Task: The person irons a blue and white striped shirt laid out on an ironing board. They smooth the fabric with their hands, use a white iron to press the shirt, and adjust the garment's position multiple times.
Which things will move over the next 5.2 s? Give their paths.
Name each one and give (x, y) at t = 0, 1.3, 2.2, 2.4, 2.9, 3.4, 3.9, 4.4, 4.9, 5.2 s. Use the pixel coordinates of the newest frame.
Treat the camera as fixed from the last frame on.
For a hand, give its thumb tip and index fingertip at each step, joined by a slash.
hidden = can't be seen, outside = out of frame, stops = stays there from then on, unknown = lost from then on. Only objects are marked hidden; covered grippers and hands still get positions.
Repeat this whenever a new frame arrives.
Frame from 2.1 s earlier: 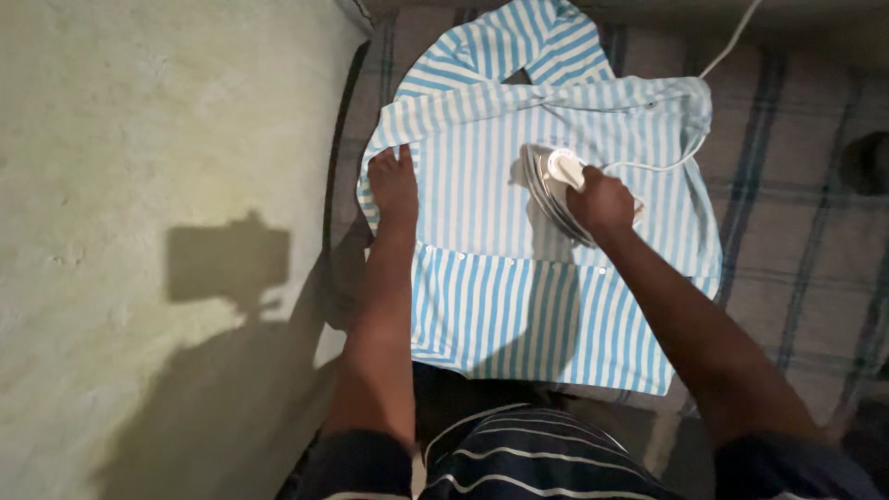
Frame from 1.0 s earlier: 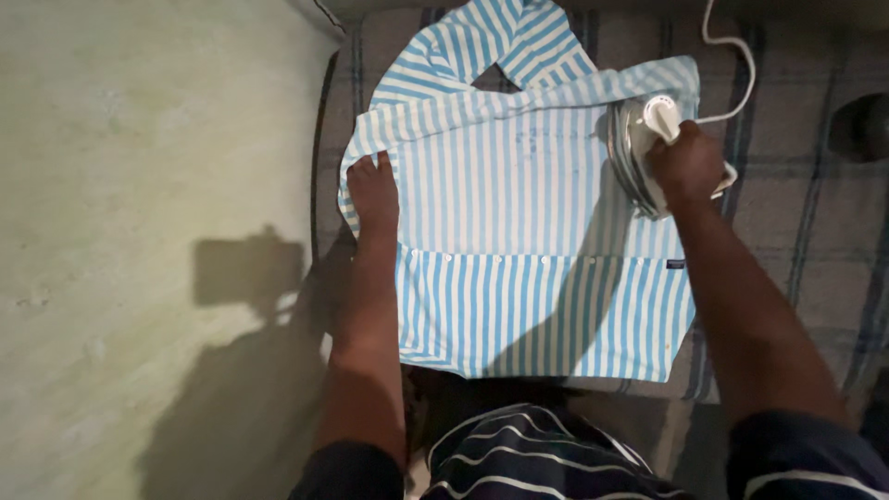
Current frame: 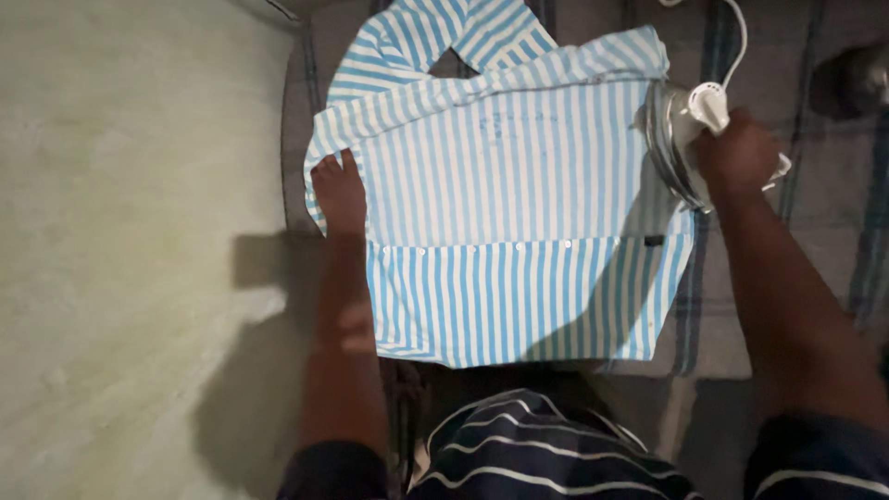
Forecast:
white clothes iron: (699, 144) (518, 139) (528, 133) (536, 110) (600, 135) (638, 122) (681, 120) (754, 183) (574, 171) (473, 206)
left hand: (346, 171)/(342, 151) (345, 170)/(344, 144) (350, 186)/(345, 142) (352, 181)/(344, 140) (344, 186)/(346, 143) (353, 170)/(345, 134) (349, 167)/(344, 135) (351, 164)/(352, 137) (359, 218)/(343, 167) (354, 187)/(343, 164)
right hand: (704, 135)/(725, 124) (526, 143)/(529, 120) (528, 139)/(536, 119) (534, 102)/(545, 95) (598, 132)/(609, 118) (645, 117)/(658, 106) (686, 113)/(701, 105) (755, 185)/(782, 170) (578, 184)/(586, 159) (475, 220)/(472, 194)

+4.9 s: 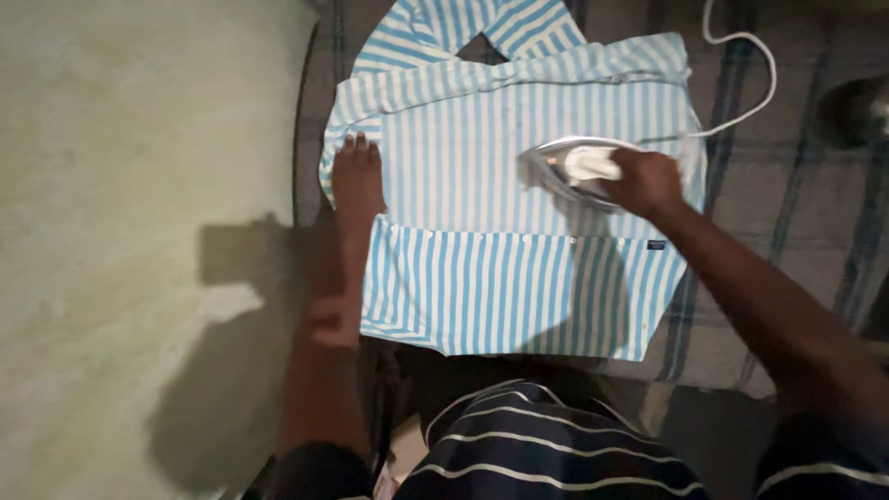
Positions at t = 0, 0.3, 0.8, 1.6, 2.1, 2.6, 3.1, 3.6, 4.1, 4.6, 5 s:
white clothes iron: (597, 172) (496, 194) (549, 212) (728, 199) (817, 191) (683, 199) (573, 201) (612, 184) (668, 136) (709, 138) (739, 145)
left hand: (378, 198)/(370, 144) (376, 167)/(369, 143) (378, 167)/(370, 143) (379, 163)/(373, 144) (389, 212)/(378, 147) (379, 208)/(367, 146) (370, 192)/(367, 145) (373, 186)/(367, 143) (375, 192)/(368, 141) (373, 195)/(364, 147) (395, 160)/(391, 121)
right hand: (600, 185)/(611, 161) (497, 208)/(496, 183) (549, 228)/(553, 207) (729, 209)/(747, 188) (826, 190)/(841, 182) (684, 206)/(698, 181) (573, 215)/(575, 194) (611, 193)/(624, 174) (671, 122)/(688, 113) (708, 133)/(731, 120) (732, 142)/(756, 132)

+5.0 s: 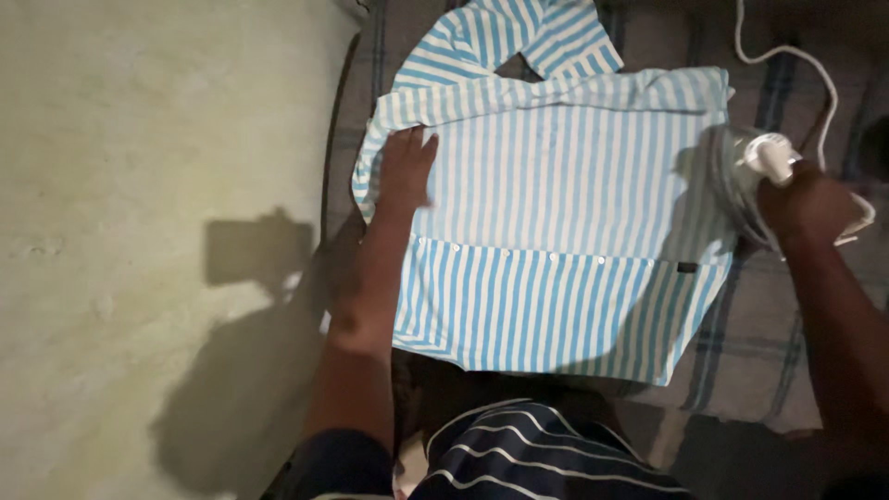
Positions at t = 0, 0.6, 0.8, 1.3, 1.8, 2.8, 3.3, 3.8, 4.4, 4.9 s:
white clothes iron: (772, 187) (516, 154) (490, 126) (451, 144) (453, 175) outside outside outside outside (877, 236)
blue and white striped shirt: (542, 219) (535, 221) (538, 216) (537, 219) (538, 222) (538, 216) (540, 219) (536, 206) (545, 188) (539, 210)
left hand: (427, 177)/(427, 139) (416, 120)/(423, 96) (412, 122)/(420, 99) (401, 130)/(399, 126) (397, 125)/(396, 120) (522, 240)/(520, 225) (661, 151)/(668, 135) (690, 70)/(695, 65) (746, 67)/(760, 31) (727, 330)/(708, 330)
right hand: (766, 184)/(790, 176) (519, 155)/(529, 140) (497, 125)/(504, 113) (454, 147)/(460, 137) (462, 187)/(461, 172) outside outside outside outside (860, 246)/(857, 245)

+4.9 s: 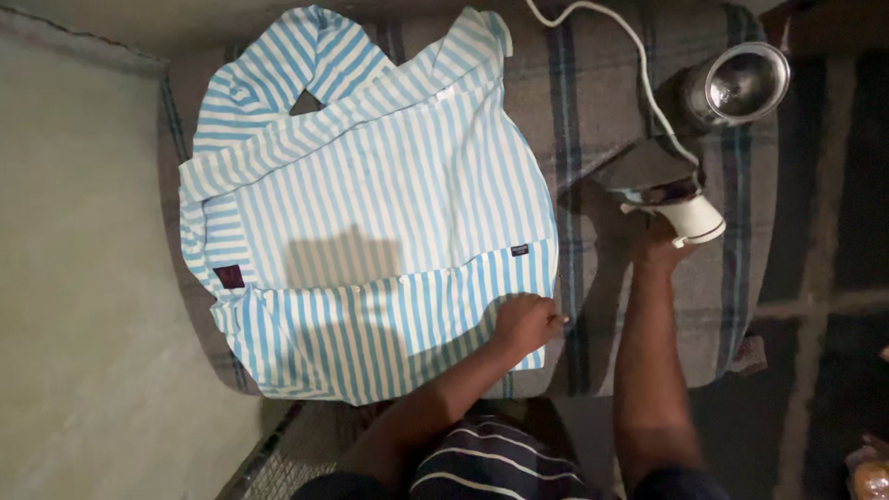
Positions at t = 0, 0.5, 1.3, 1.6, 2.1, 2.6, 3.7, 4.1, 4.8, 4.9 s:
white clothes iron: (667, 199) (674, 225) (657, 182) stops
blue and white striped shirt: (372, 229) (372, 229) (372, 229) (372, 229) (372, 229) (372, 229) (383, 226) (375, 227) (364, 244) (366, 253)
left hand: (560, 320)/(546, 324) (522, 437)/(519, 417) (273, 436)/(287, 444) (268, 443)/(277, 448) (246, 429)/(258, 428) (187, 248)/(189, 245) (178, 165)/(171, 163) (176, 177)/(158, 161) (135, 243)/(136, 243) (162, 277)/(156, 283)
right hand: (665, 208)/(669, 204) (654, 220)/(655, 217) (526, 371)/(527, 378) (528, 374)/(525, 376) (530, 391)/(533, 393) (476, 199)/(482, 194) (497, 102)/(508, 94) (496, 71)/(505, 75) (479, 111)/(475, 94) (495, 174)/(489, 164)

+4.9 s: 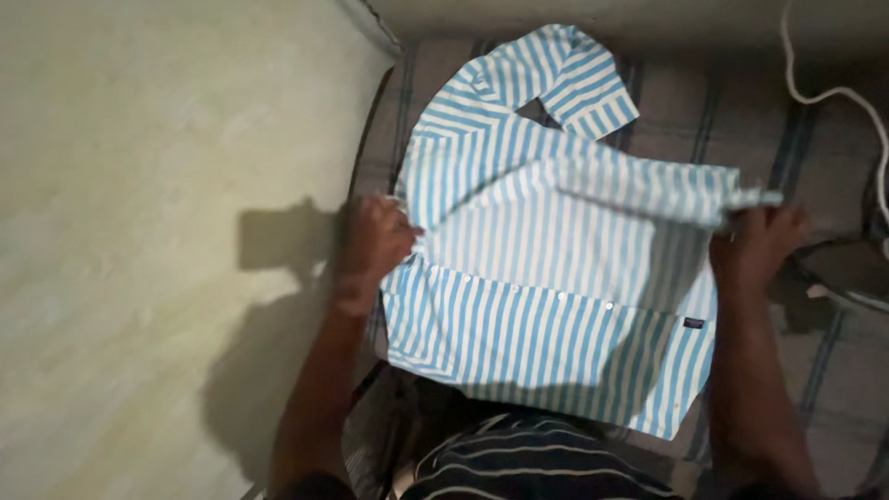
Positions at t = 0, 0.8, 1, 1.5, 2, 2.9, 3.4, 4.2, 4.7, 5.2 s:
blue and white striped shirt: (553, 264) (552, 270) (551, 277) (555, 276) (556, 281) (557, 287) (555, 286) (564, 277) (560, 268) (562, 259)
left hand: (415, 231)/(411, 235) (379, 251)/(370, 246) (389, 241)/(389, 225) (406, 237)/(405, 237) (387, 262)/(388, 255) (418, 295)/(419, 293) (393, 303)/(385, 304) (398, 227)/(388, 228) (462, 155)/(446, 141) (431, 122)/(427, 135)
right hand: (734, 233)/(735, 222) (722, 259)/(727, 246) (706, 262)/(703, 240) (722, 304)/(723, 302) (730, 344)/(716, 336) (738, 331)/(750, 332) (728, 364)/(744, 362) (726, 257)/(727, 248) (722, 195)/(716, 194) (740, 182)/(747, 183)

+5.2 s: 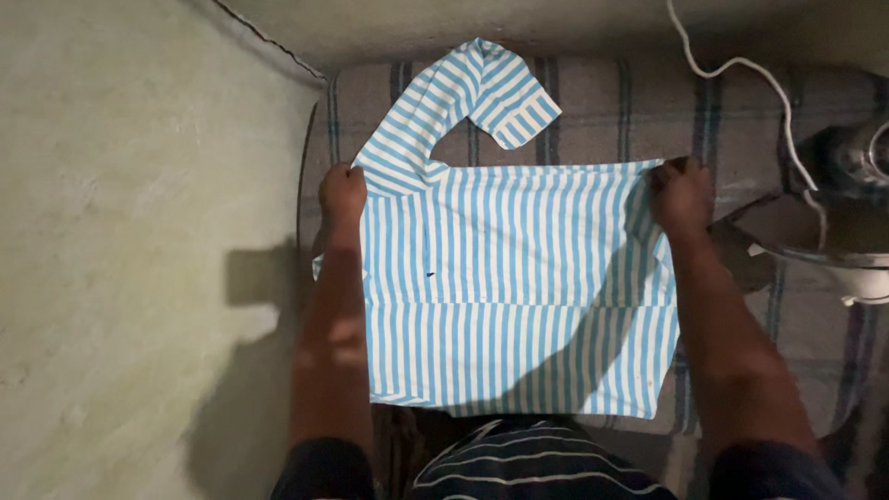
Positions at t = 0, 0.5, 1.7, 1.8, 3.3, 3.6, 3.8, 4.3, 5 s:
blue and white striped shirt: (511, 278) (514, 271) (511, 285) (513, 290) (518, 306) (524, 305) (509, 299) (511, 275) (510, 267)
left hand: (356, 167)/(355, 179) (362, 145)/(357, 148) (384, 323)/(383, 303) (383, 318)/(384, 309) (375, 333)/(381, 328) (399, 331)/(389, 329) (409, 304)/(400, 302) (393, 156)/(360, 143) (390, 132)/(384, 149)
right hand: (659, 178)/(667, 178) (665, 154)/(663, 152) (675, 296)/(675, 304) (664, 293)/(674, 301) (683, 327)/(690, 321) (685, 319)/(711, 314) (679, 294)/(703, 289) (644, 180)/(642, 163) (644, 173)/(640, 164)

